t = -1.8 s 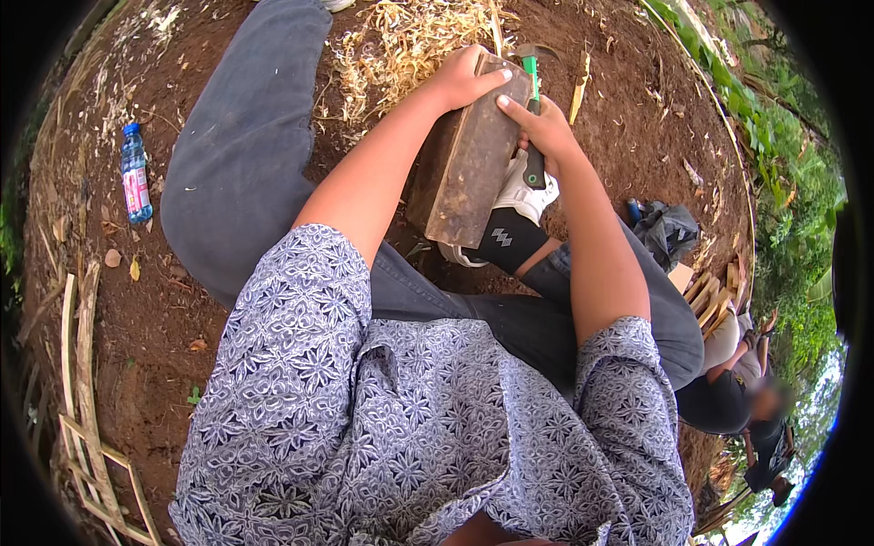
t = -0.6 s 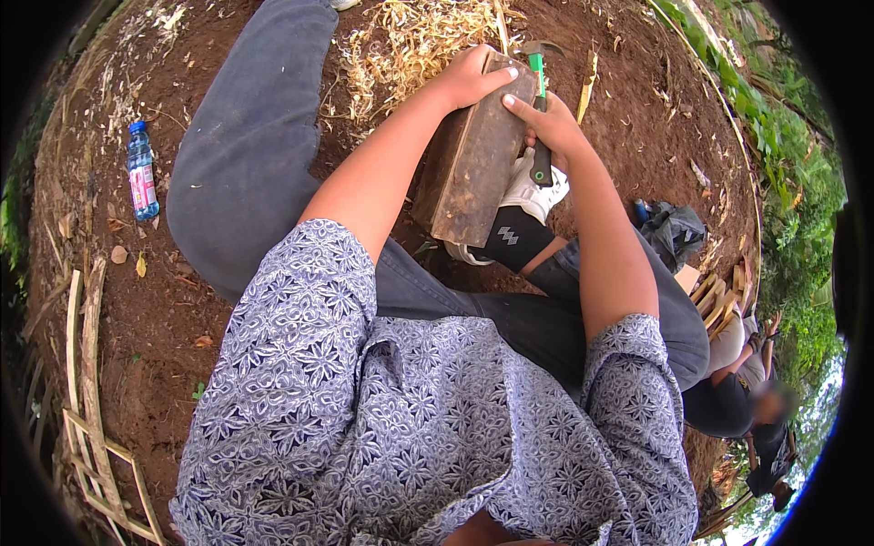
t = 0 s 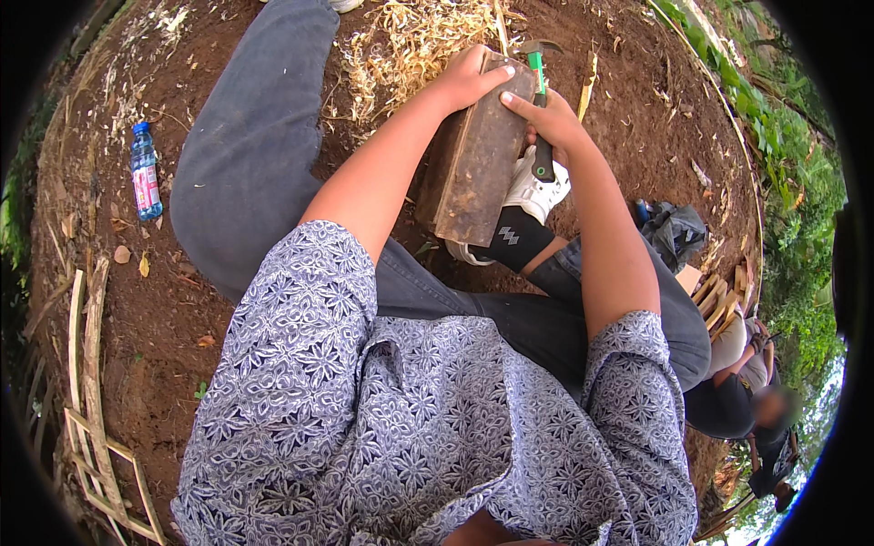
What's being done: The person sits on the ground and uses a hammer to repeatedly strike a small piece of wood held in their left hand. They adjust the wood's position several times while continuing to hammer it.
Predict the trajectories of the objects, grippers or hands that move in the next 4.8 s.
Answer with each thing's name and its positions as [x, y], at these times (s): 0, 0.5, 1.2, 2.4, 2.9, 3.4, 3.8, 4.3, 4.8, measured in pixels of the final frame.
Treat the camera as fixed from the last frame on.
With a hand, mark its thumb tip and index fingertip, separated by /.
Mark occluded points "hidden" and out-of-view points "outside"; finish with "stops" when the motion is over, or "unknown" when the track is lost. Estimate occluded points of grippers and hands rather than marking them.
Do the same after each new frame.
smaller brown plank with pale edges: [440, 158] [443, 159] [449, 161] [451, 165] [451, 166] [449, 163] [459, 146] [460, 142] [462, 128]
left hand: [510, 74]/[494, 63] [515, 86]/[461, 45] [510, 78]/[470, 48] [515, 81]/[470, 50] [515, 81]/[470, 50] [509, 77]/[466, 49] [484, 93]/[457, 82] [481, 91]/[460, 78] [473, 111]/[454, 86]
right hand: [502, 98]/[519, 103] [498, 95]/[515, 98] [499, 96]/[513, 97] [500, 98]/[515, 99] [501, 97]/[514, 96] [497, 95]/[513, 100] [498, 93]/[517, 102] [517, 84]/[531, 101] [505, 91]/[524, 100]

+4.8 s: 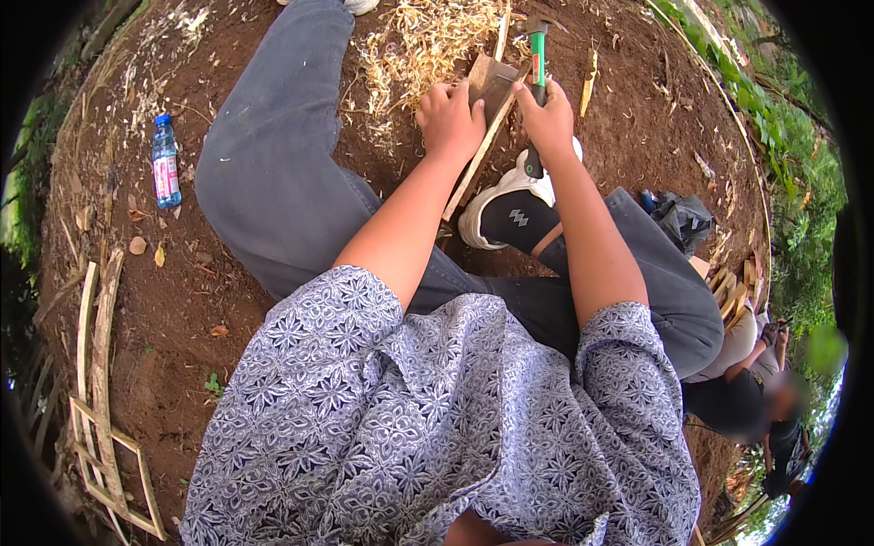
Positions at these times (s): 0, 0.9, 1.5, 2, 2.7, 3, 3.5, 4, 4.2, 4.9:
claw hammer with green and black handle: [538, 93] [588, 127] [567, 115] [563, 114] [576, 120] [560, 112] [561, 107] stops
wide dark brown wooden plank: [492, 136] [516, 152] [495, 141] [495, 143] [509, 148] [497, 151] [496, 141] [496, 141] [494, 138] [505, 141]
left hand: [481, 103]/[462, 81] [488, 130]/[458, 86] [477, 114]/[471, 83] [475, 116]/[474, 104] [472, 124]/[463, 86] [473, 133]/[471, 92] [487, 120]/[476, 88] [500, 111]/[480, 82] stops
right hand: [509, 83]/[528, 92] [569, 113]/[574, 123] [549, 100]/[555, 110] [543, 102]/[550, 109] [559, 108]/[565, 117] [539, 103]/[545, 110] [541, 95]/[549, 105] [537, 93]/[544, 103] stops

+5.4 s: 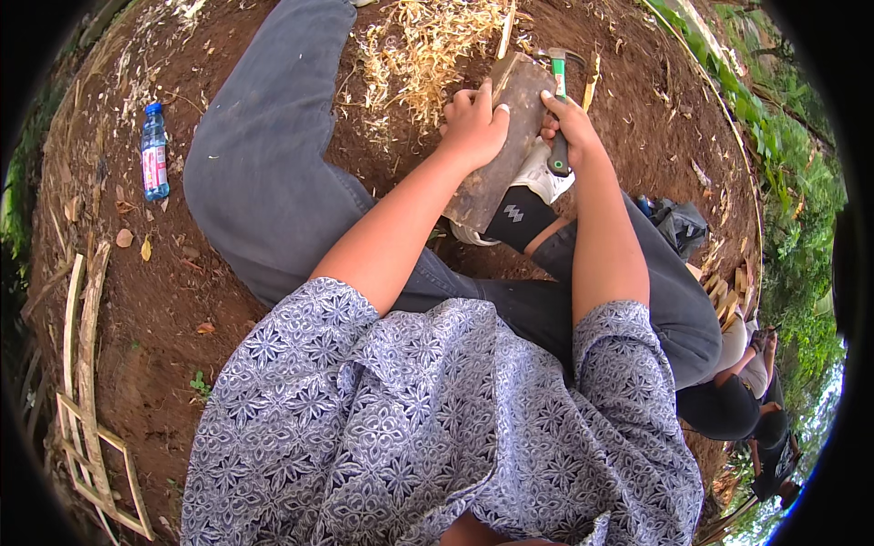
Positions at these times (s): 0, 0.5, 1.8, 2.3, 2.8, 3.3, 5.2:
smaller brown plank with pale edges: [478, 128] [478, 129] [479, 130] [479, 130] [480, 131] [480, 132] [457, 147]
left hand: [504, 111]/[484, 81] [503, 109]/[483, 83] [508, 107]/[486, 84] [510, 106]/[488, 82] [510, 105]/[488, 81] [513, 106]/[488, 81] [517, 36]/[522, 61]

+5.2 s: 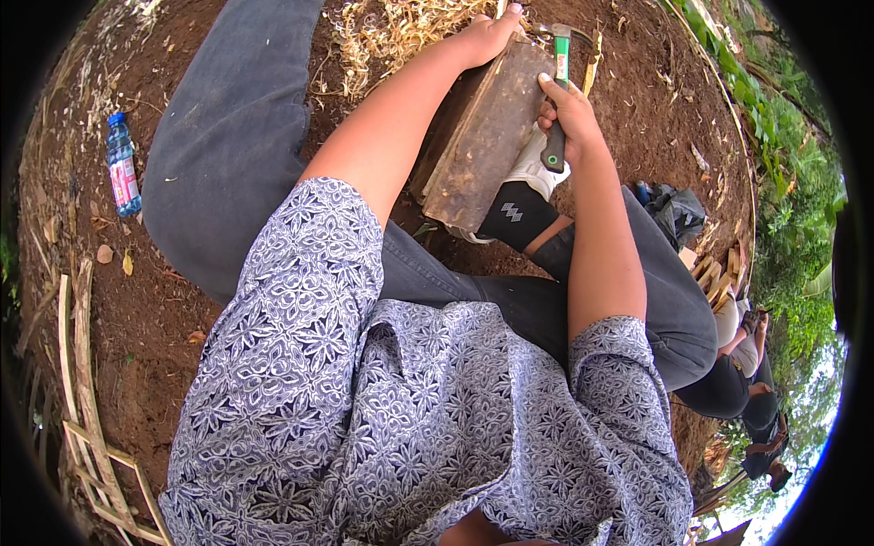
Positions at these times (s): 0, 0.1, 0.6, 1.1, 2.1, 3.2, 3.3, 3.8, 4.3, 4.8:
claw hammer with green and black handle: [561, 93] [562, 93] [559, 92] [560, 93] [561, 94] [558, 91] [554, 89] [555, 88] [559, 89] [608, 105]
smaller brown plank with pale edges: [445, 131] [445, 131] [444, 131] [445, 132] [446, 132] [461, 113] stops
left hand: [512, 11]/[516, 37] [514, 11]/[516, 38] [519, 12]/[520, 40] [520, 12]/[519, 38] [517, 8]/[522, 41] [493, 96]/[451, 72] [487, 117]/[448, 97] [472, 114]/[458, 88] stops
right hand: [539, 75]/[546, 87] [539, 76]/[546, 88] [540, 74]/[548, 86] [539, 78]/[548, 88] [541, 77]/[549, 88] [537, 73]/[541, 83] [534, 71]/[537, 81] [534, 71]/[538, 81] [536, 72]/[544, 85] [593, 97]/[587, 91]

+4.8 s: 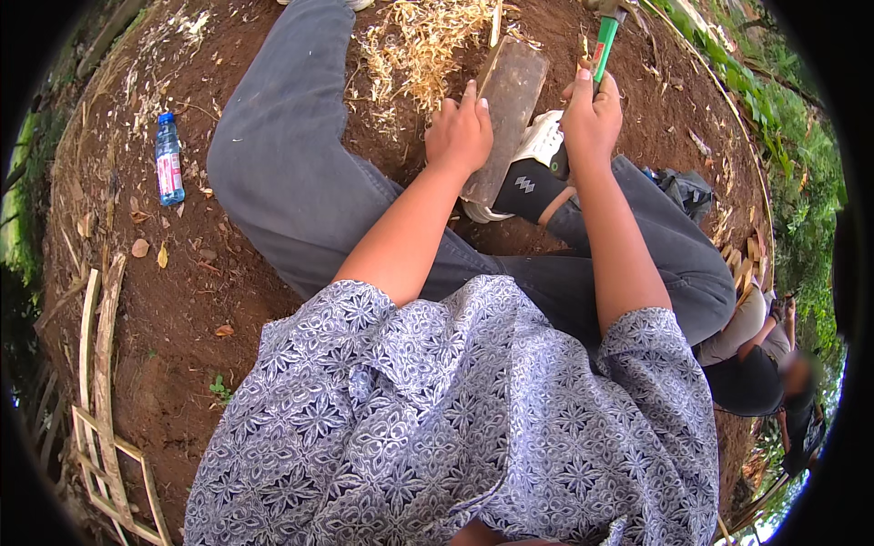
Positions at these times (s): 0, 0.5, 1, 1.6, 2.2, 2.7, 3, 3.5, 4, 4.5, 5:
claw hammer with green and black handle: [593, 82] [597, 91] [553, 109] [562, 106] [567, 105] [565, 103] [548, 87] [557, 103] stops
right hand: [578, 76]/[575, 75] [568, 92]/[575, 69] [536, 100]/[530, 91] [557, 95]/[542, 88] [552, 95]/[533, 89] [551, 93]/[533, 88] [535, 84]/[527, 87] [525, 93]/[542, 98] stops

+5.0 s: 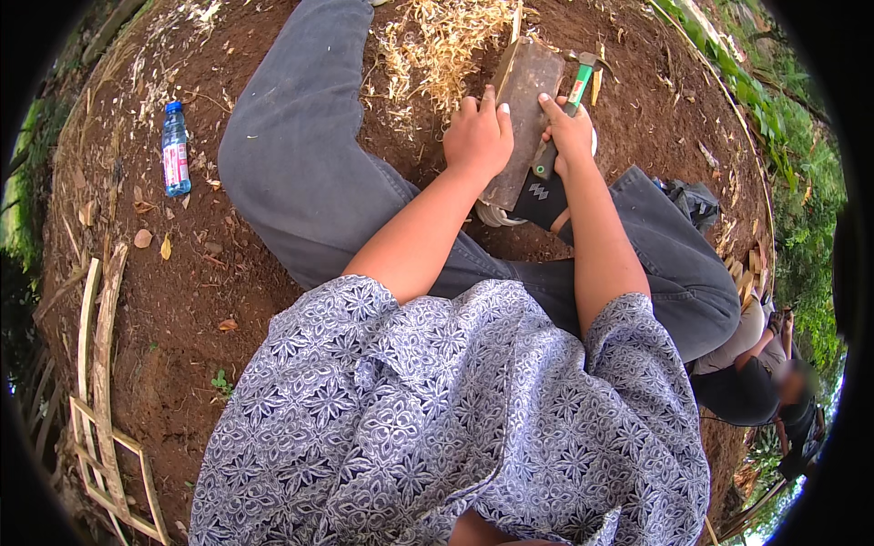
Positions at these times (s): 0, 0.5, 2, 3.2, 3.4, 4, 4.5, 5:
claw hammer with green and black handle: [569, 108] [592, 112] [571, 117] [567, 116] [567, 117] [555, 110] [578, 101] [595, 108]
left hand: [502, 109]/[488, 91] [500, 110]/[489, 90] [501, 107]/[488, 87] [502, 109]/[492, 72] [505, 114]/[503, 74] stops
right hand: [539, 97]/[557, 103] [575, 96]/[577, 98] [542, 110]/[559, 107] [539, 107]/[554, 106] [539, 107]/[553, 107] [552, 102]/[549, 98] [568, 99]/[567, 85] [570, 102]/[576, 81]

